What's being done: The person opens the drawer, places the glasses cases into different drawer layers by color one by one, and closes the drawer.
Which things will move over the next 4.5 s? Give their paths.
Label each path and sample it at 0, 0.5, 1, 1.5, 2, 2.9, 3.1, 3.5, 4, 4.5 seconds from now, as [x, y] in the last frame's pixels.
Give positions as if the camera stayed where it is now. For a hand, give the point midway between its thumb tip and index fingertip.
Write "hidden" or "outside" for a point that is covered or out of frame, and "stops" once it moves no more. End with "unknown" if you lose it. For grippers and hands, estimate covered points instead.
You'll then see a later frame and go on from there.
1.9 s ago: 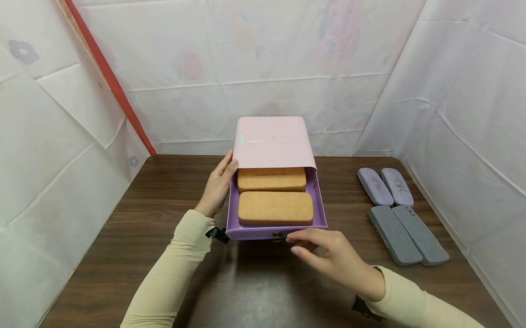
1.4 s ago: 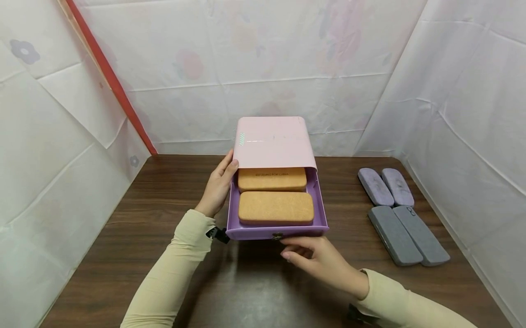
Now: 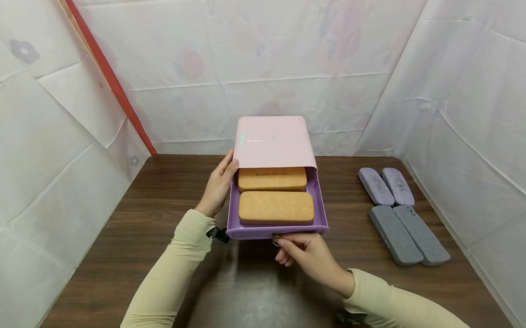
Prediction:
purple drawer with brass ring pull: [275, 230] [276, 225] [276, 209] [275, 195] [274, 183] [274, 174] stops
right hand: [269, 245] [269, 241] [271, 225] [269, 209] [268, 195] [266, 184] [266, 183] [266, 184] [268, 189] [271, 193]

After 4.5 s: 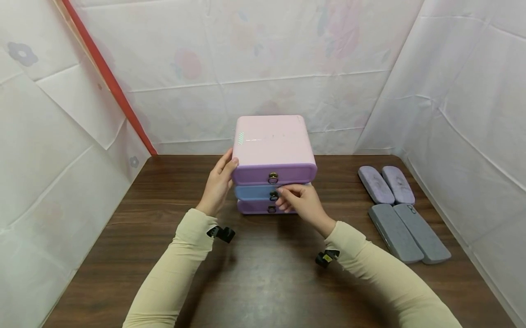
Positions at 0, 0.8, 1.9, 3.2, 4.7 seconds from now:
right hand: [270, 192] [269, 205] [264, 204] [264, 204] [265, 212]

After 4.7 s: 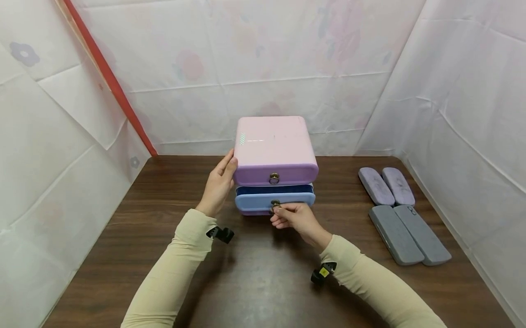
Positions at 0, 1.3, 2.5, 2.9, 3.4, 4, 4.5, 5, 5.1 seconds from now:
blue drawer with brass ring pull: [275, 198] [278, 215] stops
right hand: [266, 212] [272, 250] [269, 262] [269, 264] [269, 266] [269, 268] [280, 266] [331, 208] [340, 201]

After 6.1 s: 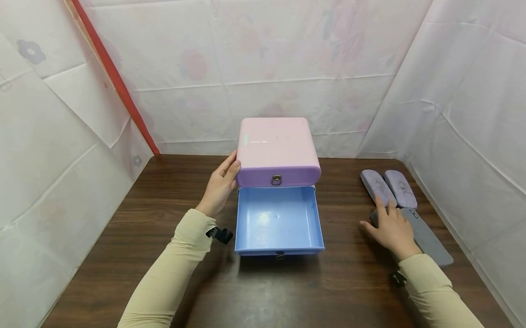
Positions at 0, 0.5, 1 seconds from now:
right hand: [364, 210] [370, 218] [374, 218]

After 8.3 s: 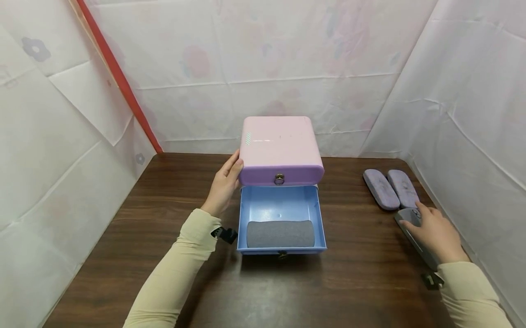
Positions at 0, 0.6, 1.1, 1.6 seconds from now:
gray glasses case with glasses logo: [421, 238] [422, 238] [421, 237] [413, 217]
right hand: [403, 211] [410, 225] [412, 223] [402, 207]

